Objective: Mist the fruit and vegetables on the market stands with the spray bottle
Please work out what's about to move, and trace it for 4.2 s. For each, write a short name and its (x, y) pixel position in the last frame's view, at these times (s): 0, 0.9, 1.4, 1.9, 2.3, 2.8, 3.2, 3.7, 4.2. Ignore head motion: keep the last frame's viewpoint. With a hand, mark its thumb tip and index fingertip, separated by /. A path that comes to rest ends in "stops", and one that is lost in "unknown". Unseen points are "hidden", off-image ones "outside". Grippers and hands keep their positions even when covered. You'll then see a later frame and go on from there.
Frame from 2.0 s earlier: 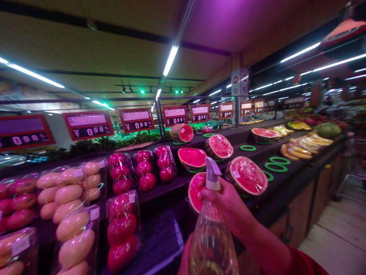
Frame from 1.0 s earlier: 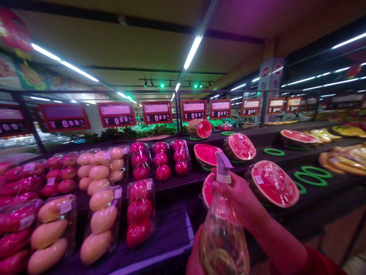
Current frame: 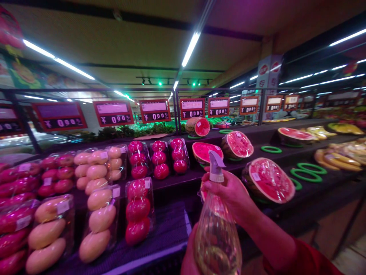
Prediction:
clear plastic spray bottle: (217, 221) (227, 232) (225, 243) (214, 264) outside hidden outside outside outside
right hand: (203, 183)/(206, 172) (211, 189)/(212, 178) (208, 197)/(206, 183) (191, 210)/(190, 189) (112, 245)/(139, 212) unknown

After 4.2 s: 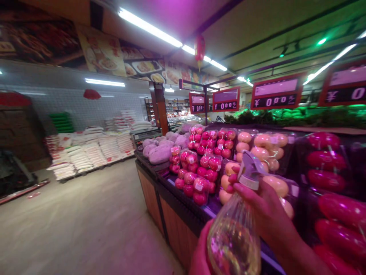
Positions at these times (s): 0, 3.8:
clear plastic spray bottle: (236, 224) (112, 151)
left hand: (217, 244)/(217, 220) (100, 160)/(113, 155)
right hand: (233, 180)/(232, 178) (115, 141)/(120, 142)

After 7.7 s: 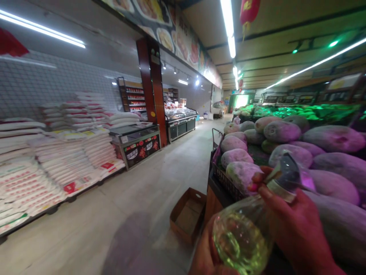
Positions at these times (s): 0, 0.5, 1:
clear plastic spray bottle: (249, 225) (208, 168) (184, 156)
left hand: outside/(231, 214) (188, 170)/(197, 173) (171, 170)/(177, 162)
right hand: (254, 182)/(255, 174) (213, 147)/(218, 145) (187, 137)/(194, 137)

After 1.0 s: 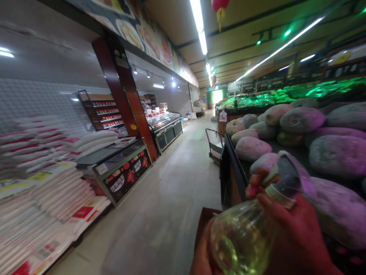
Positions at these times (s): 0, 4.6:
clear plastic spray bottle: (250, 229) (220, 124)
right hand: (253, 189)/(256, 177) (225, 114)/(231, 115)

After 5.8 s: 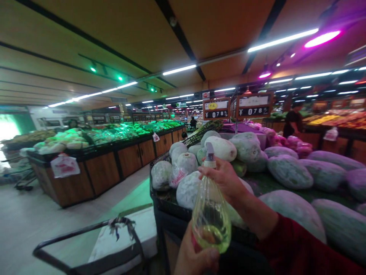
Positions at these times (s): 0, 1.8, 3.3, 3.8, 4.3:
clear plastic spray bottle: (210, 203) (232, 240) (42, 253) (44, 198) outside
right hand: (198, 168)/(201, 164) (215, 201)/(208, 188) (45, 218)/(62, 208) (37, 186)/(52, 181) outside/(8, 186)

